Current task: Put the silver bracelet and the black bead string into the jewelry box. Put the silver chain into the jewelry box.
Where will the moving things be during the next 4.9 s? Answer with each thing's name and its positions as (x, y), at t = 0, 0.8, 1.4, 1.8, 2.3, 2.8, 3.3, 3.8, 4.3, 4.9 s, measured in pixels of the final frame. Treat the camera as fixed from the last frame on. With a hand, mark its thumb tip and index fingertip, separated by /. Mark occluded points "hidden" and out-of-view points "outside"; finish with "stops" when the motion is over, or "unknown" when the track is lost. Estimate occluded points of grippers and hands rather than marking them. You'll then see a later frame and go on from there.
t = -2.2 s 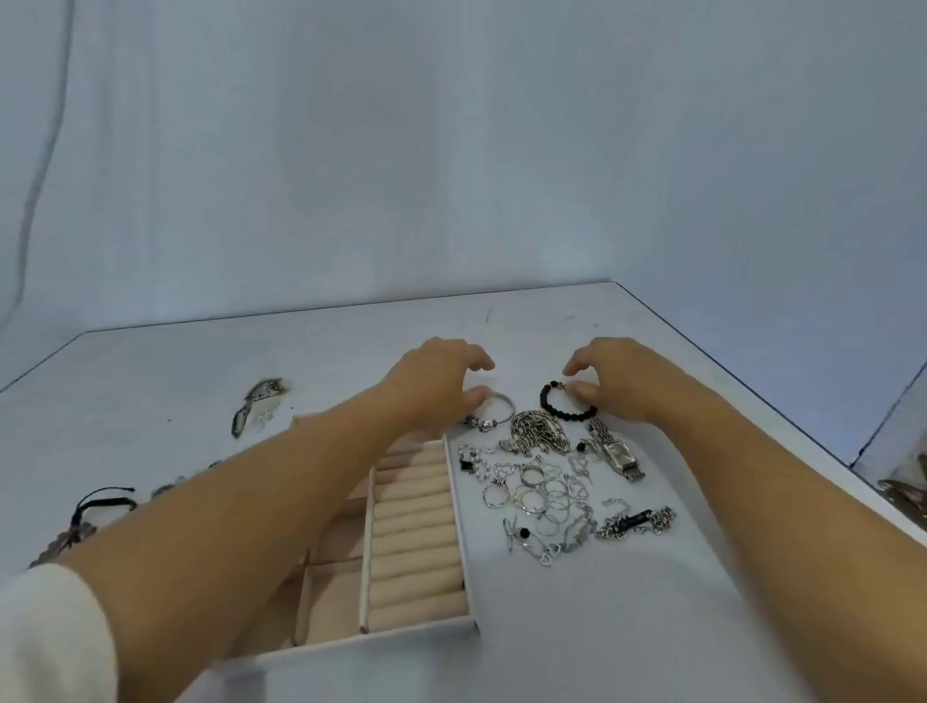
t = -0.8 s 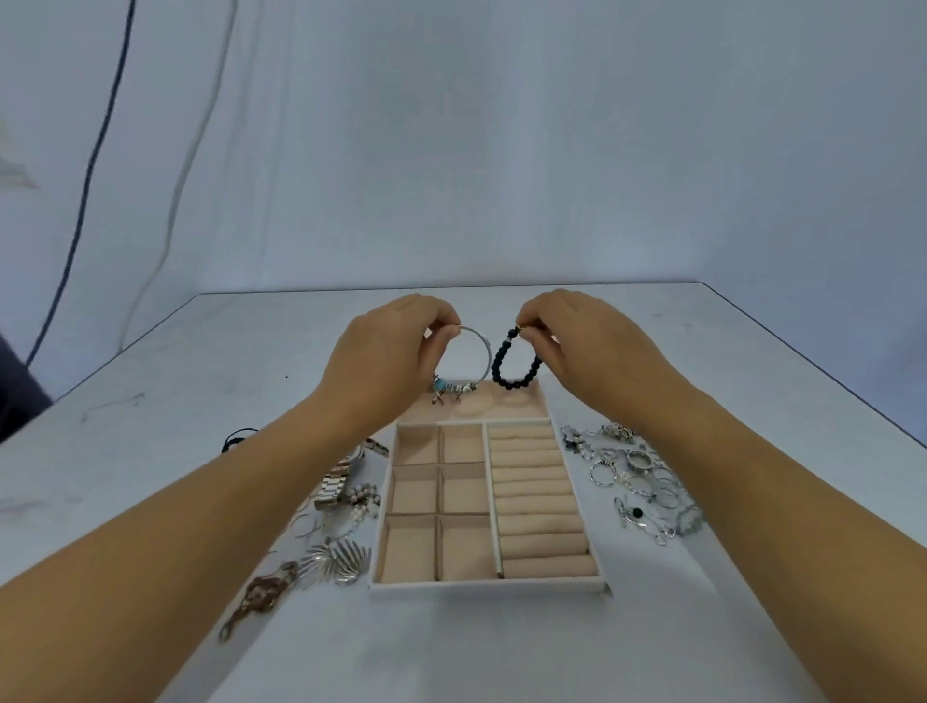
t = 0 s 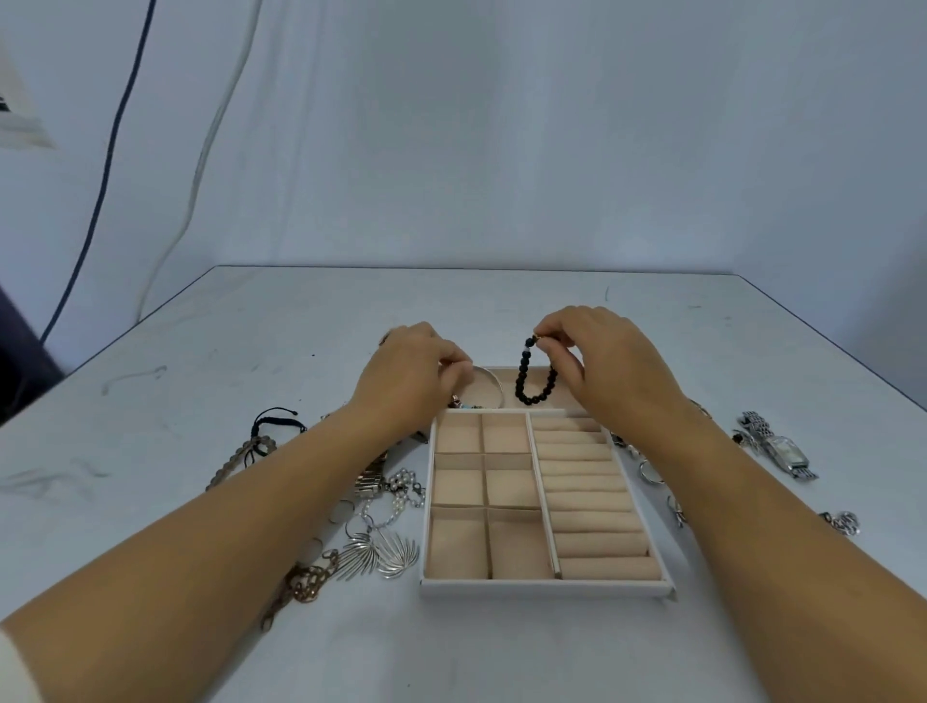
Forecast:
black bead bracelet: (536, 371) (517, 375) (488, 395) (489, 395) (488, 398) hidden hidden hidden hidden hidden
silver link chain: (687, 416) (687, 416) (687, 416) (687, 416) (687, 416) (687, 416) (687, 416) (682, 412) (677, 385) (675, 369)
left hand: (467, 358)/(472, 365) (467, 446)/(460, 386) (462, 443)/(456, 383) (462, 443)/(458, 384) (464, 445)/(456, 384) (623, 400)/(613, 354) (673, 393)/(655, 379) (676, 399)/(656, 402) (674, 357)/(670, 363) (653, 329)/(653, 332)
right hand: (545, 339)/(539, 334) (523, 342)/(519, 337) (500, 376)/(496, 376) (505, 378)/(510, 391) (508, 375)/(506, 371) (705, 366)/(694, 355) (696, 392)/(696, 396) (696, 395)/(688, 394) (675, 384)/(667, 383) (687, 380)/(680, 367)

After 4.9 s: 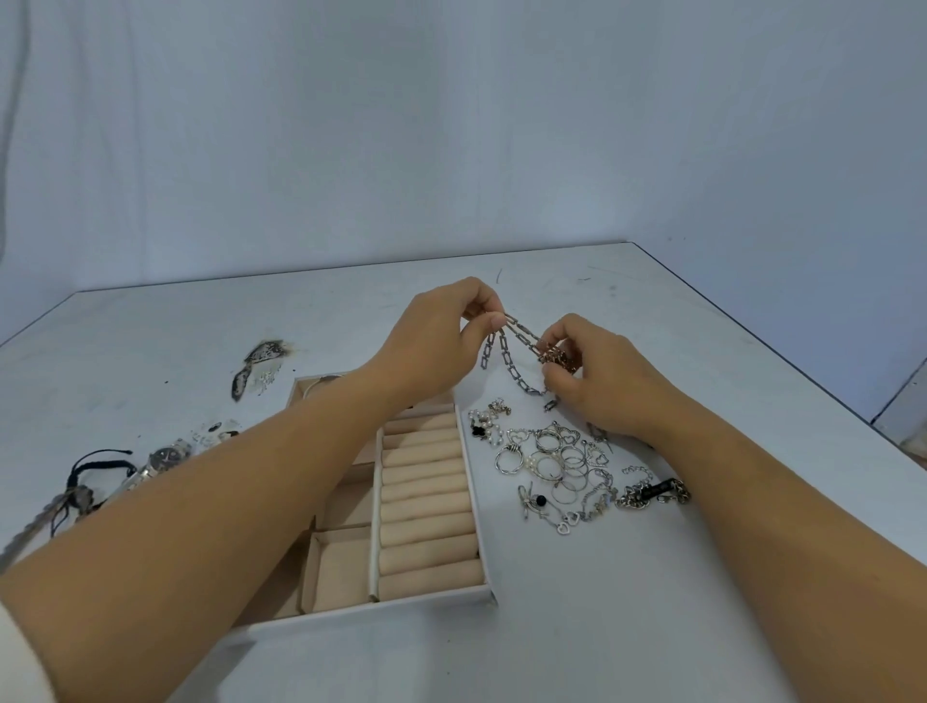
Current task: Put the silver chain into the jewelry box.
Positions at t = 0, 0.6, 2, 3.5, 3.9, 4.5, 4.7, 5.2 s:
silver link chain: (521, 352) (539, 332) (544, 356) (541, 337) (529, 337) (503, 323) (503, 329) (535, 354)
left hand: (501, 313)/(501, 316) (526, 276)/(528, 279) (547, 380)/(532, 357) (524, 308)/(527, 309) (498, 340)/(494, 334) (477, 323)/(471, 319) (483, 316)/(477, 312) (532, 334)/(524, 328)
right hand: (543, 361)/(537, 348) (510, 365)/(511, 352) (552, 323)/(543, 330) (529, 346)/(535, 358) (551, 328)/(552, 344) (539, 316)/(533, 320) (538, 322)/(531, 329) (585, 353)/(560, 341)

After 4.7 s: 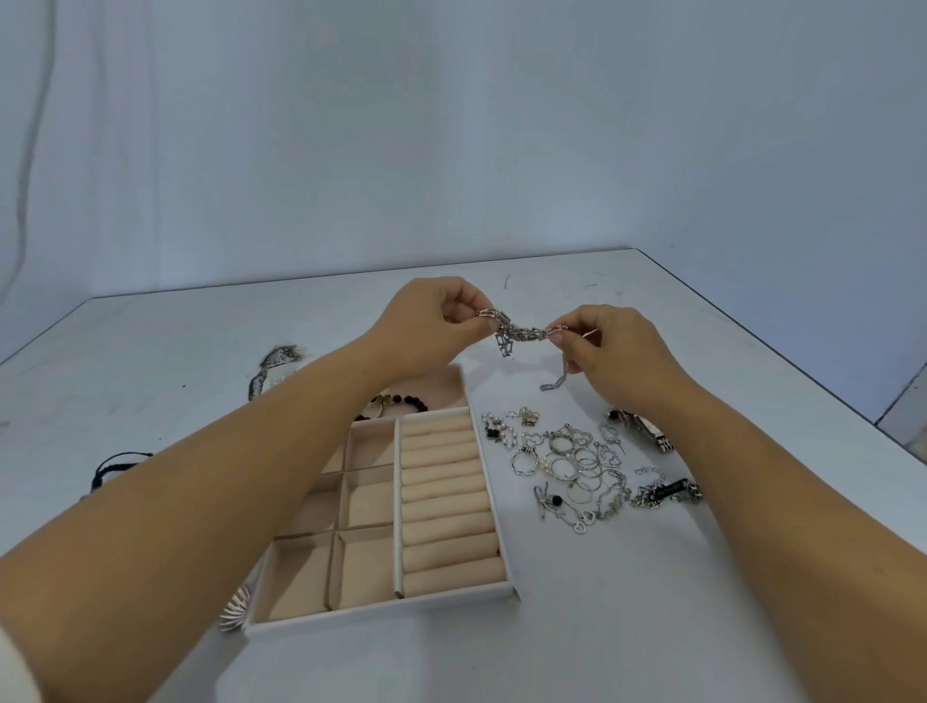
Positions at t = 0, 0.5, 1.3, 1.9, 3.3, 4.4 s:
silver link chain: (519, 333) (549, 358) (549, 382) (557, 372) (394, 372) (399, 405)
left hand: (499, 320)/(492, 317) (545, 338)/(537, 332) (524, 378)/(530, 354) (542, 368)/(538, 369) (367, 358)/(361, 361) (366, 392)/(374, 390)
right hand: (551, 326)/(544, 333) (596, 357)/(571, 345) (551, 392)/(555, 361) (570, 366)/(571, 362) (436, 345)/(430, 352) (430, 385)/(432, 389)

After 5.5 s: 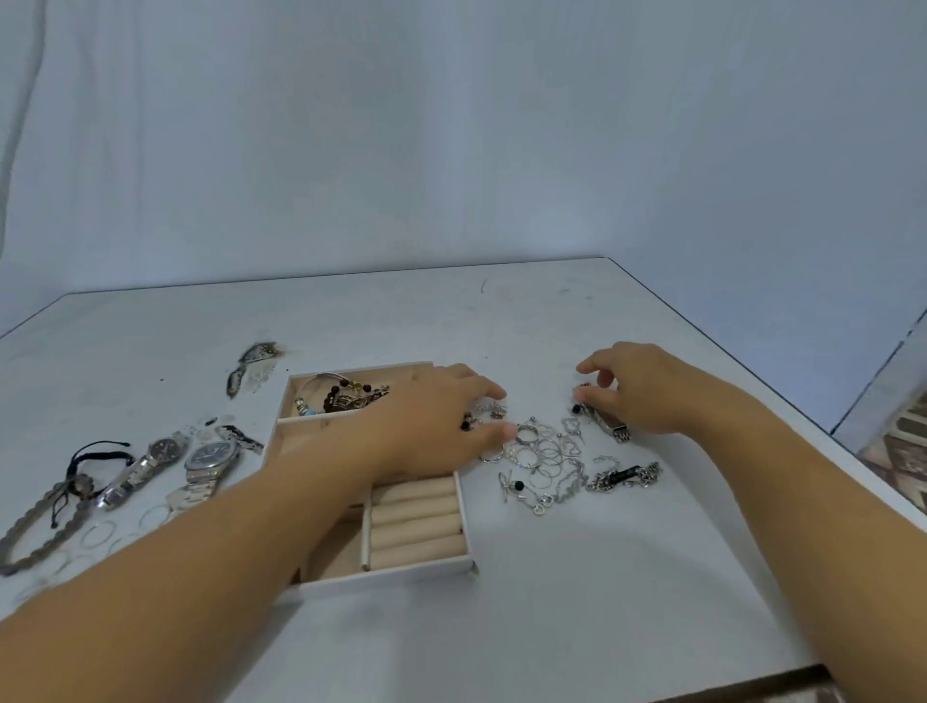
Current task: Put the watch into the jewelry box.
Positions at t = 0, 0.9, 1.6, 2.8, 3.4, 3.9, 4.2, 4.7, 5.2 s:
rectangular-faced silver watch: (605, 417) (556, 358) (285, 423) (382, 393) (386, 393) (389, 393) (388, 393) (384, 394) (380, 393)
small round-faced silver watch: (161, 452) (161, 452) (162, 446) (294, 363) (331, 371) stops
left hand: (516, 422)/(506, 391) (473, 387)/(469, 361) (174, 446)/(168, 433) (299, 360)/(305, 349) (333, 366)/(342, 359) (345, 369)/(345, 357) (341, 385)/(349, 356) (346, 393)/(346, 353) (340, 396)/(347, 352)
right hand: (572, 388)/(576, 368) (536, 349)/(526, 333) (285, 388)/(283, 373) (382, 361)/(373, 346) stops

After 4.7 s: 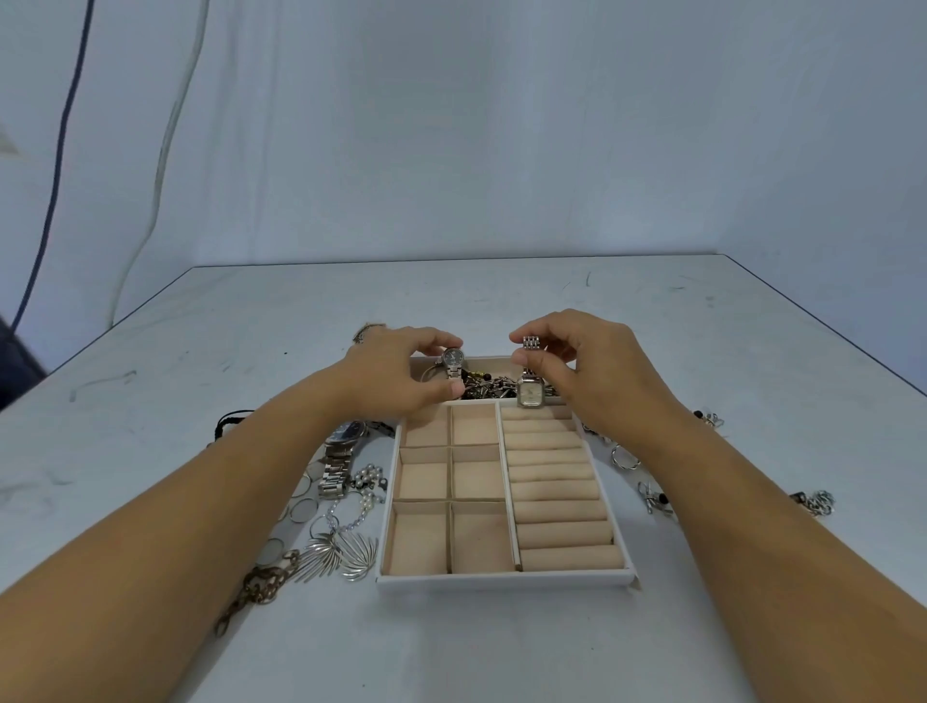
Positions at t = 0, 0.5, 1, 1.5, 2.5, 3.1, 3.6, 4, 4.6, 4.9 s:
rectangular-faced silver watch: (530, 387) (527, 385) (508, 364) (483, 377) (477, 382) hidden hidden hidden (476, 379) (476, 379)
large round-faced steel watch: (345, 438) (345, 438) (345, 438) (345, 438) (345, 438) (345, 438) (338, 435) (321, 411) (485, 324) (593, 314)
gray bead bracelet: (201, 485) (201, 485) (201, 485) (201, 485) (201, 485) (201, 485) (216, 480) (221, 478) (303, 396) (468, 361)
left hand: (475, 382)/(467, 340) (465, 384)/(469, 339) (435, 407)/(423, 350) (424, 426)/(418, 361) (430, 424)/(416, 361) (216, 443)/(225, 403) (212, 449)/(215, 452) (214, 444)/(219, 444) (290, 362)/(300, 361) (450, 321)/(460, 319)
right hand: (517, 351)/(509, 335) (514, 349)/(507, 333) (494, 326)/(487, 312) (462, 343)/(463, 337) (467, 353)/(467, 341) (315, 428)/(324, 407) (305, 458)/(329, 413) (296, 435)/(308, 402) (464, 337)/(463, 307) (575, 319)/(577, 297)

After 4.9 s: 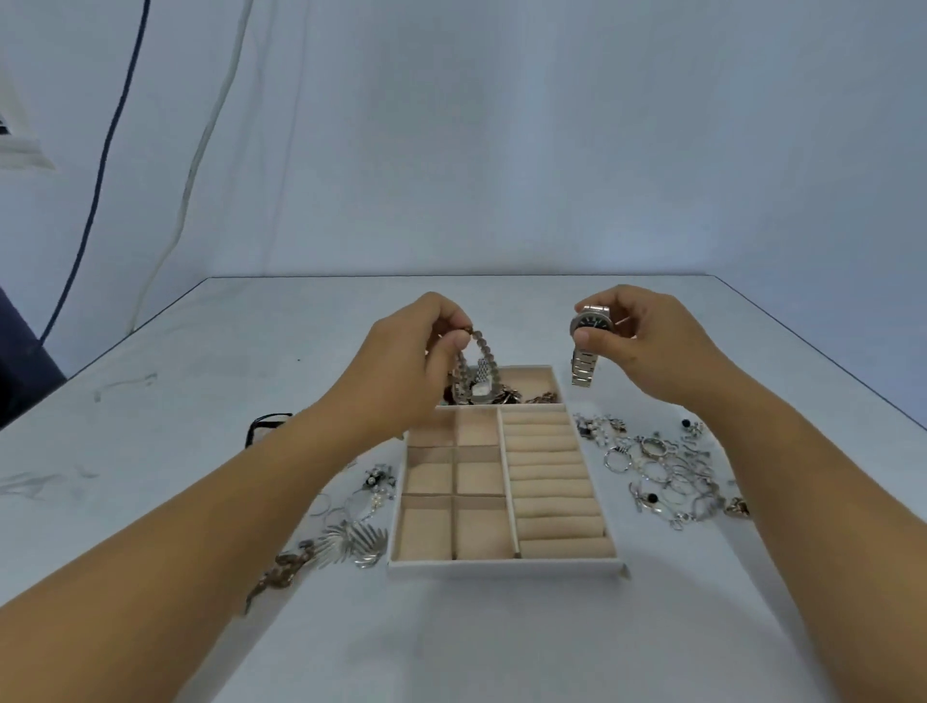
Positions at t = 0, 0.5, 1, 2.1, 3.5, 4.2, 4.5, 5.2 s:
large round-faced steel watch: (589, 328) (598, 341) (585, 350) (536, 353) (519, 374) stops
gray bead bracelet: (475, 367) (536, 379) (534, 392) (512, 390) hidden hidden hidden hidden
left hand: (459, 331)/(468, 329) (520, 353)/(527, 353) (522, 367)/(523, 362) (448, 428)/(439, 370) stops
right hand: (573, 332)/(575, 311) (580, 344)/(583, 322) (568, 354)/(570, 330) (526, 343)/(514, 325) (526, 366)/(528, 351) (517, 385)/(513, 371) (520, 384)/(509, 367) (511, 388)/(501, 375)

